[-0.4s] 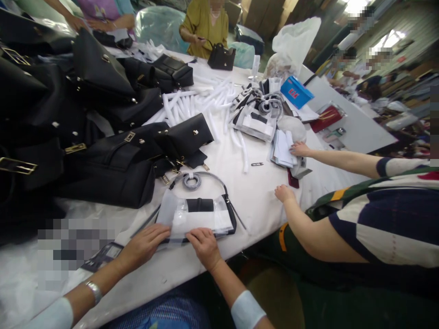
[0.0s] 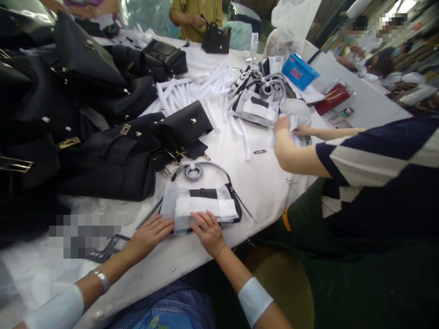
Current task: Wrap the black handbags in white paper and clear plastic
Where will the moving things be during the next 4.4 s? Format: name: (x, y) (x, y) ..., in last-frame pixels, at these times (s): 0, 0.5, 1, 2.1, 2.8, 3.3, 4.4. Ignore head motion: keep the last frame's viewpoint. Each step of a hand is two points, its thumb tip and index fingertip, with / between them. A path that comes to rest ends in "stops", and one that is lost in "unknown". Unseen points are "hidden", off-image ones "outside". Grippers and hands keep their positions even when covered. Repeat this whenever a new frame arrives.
black handbag wrapped in white paper and plastic: (201, 207) (199, 209) (198, 209) (198, 208) (197, 211) (195, 211) (193, 211)
right hand: (194, 230)/(188, 227) (196, 228)/(188, 220) (192, 228)/(183, 220) (195, 228)/(193, 213) (187, 198)/(184, 190) (186, 202)/(183, 196) (188, 201)/(185, 196)

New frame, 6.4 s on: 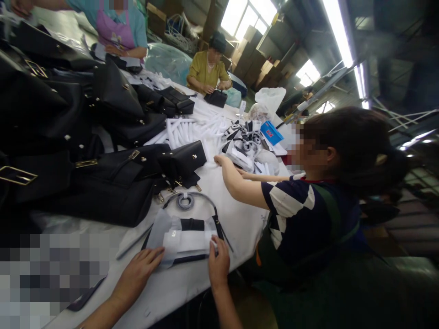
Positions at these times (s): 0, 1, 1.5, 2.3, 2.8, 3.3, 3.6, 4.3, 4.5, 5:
black handbag wrapped in white paper and plastic: (185, 239) (187, 244) (129, 300) (181, 261) (183, 260) (181, 260) (181, 261) (179, 261) stops
left hand: (146, 263)/(165, 255) (156, 276)/(168, 263) outside (129, 294)/(152, 280) (144, 286)/(159, 277) (142, 285)/(161, 275) (138, 286)/(155, 276) (141, 284)/(158, 275) (142, 281)/(159, 275) (144, 278)/(159, 274)

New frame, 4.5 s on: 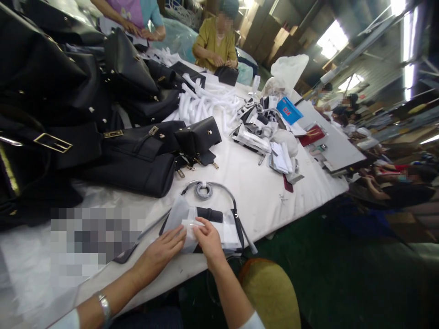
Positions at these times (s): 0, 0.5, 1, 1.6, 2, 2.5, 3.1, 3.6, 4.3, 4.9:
small piece of clear tape: (193, 224) (195, 220) (200, 239) (204, 246) (202, 250) (197, 245) (193, 192) (190, 196) hidden hidden
left hand: (174, 244)/(188, 240) (175, 242)/(188, 239) (174, 245)/(188, 240) (173, 245)/(188, 238) (173, 249)/(187, 244) (173, 254)/(186, 247) (174, 255)/(184, 249) (173, 253)/(184, 246) (170, 252)/(183, 244) (168, 220)/(162, 213)
right hand: (193, 227)/(195, 219) (196, 221)/(200, 212) (206, 242)/(205, 230) (206, 255)/(209, 243) (207, 259)/(214, 245) (202, 249)/(208, 234) (192, 198)/(196, 186) (191, 204)/(189, 191) (187, 209)/(185, 207) (239, 225)/(236, 225)

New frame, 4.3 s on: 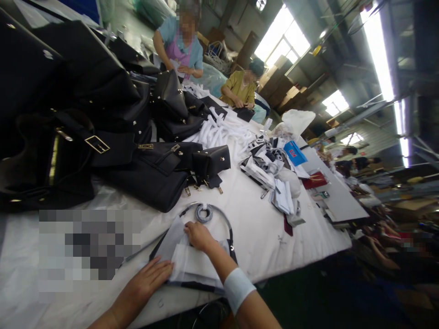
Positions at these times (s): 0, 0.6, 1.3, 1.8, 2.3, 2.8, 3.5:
black handbag wrapped in white paper and plastic: (192, 258) (197, 257) (199, 257) (199, 255) (201, 265) (206, 270) (217, 281)
left hand: (159, 277)/(174, 270) (166, 238)/(161, 228) (170, 250)/(161, 241) (168, 251)/(160, 240) (168, 276)/(168, 237) (198, 250)/(195, 234) (213, 262)/(206, 238)
right hand: (186, 230)/(184, 228) (234, 261)/(230, 260) (239, 253)/(239, 240) (236, 256)/(238, 242) (236, 273)/(239, 253) (244, 268)/(245, 246) (262, 254)/(254, 245)

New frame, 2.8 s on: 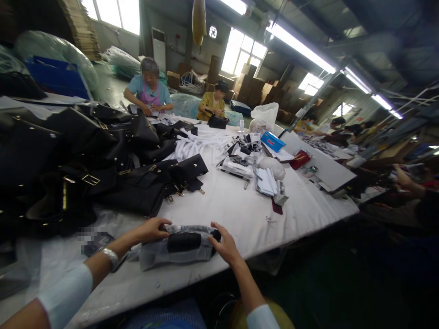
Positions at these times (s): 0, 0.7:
right hand: (209, 238)/(212, 223) (219, 223)/(216, 219)

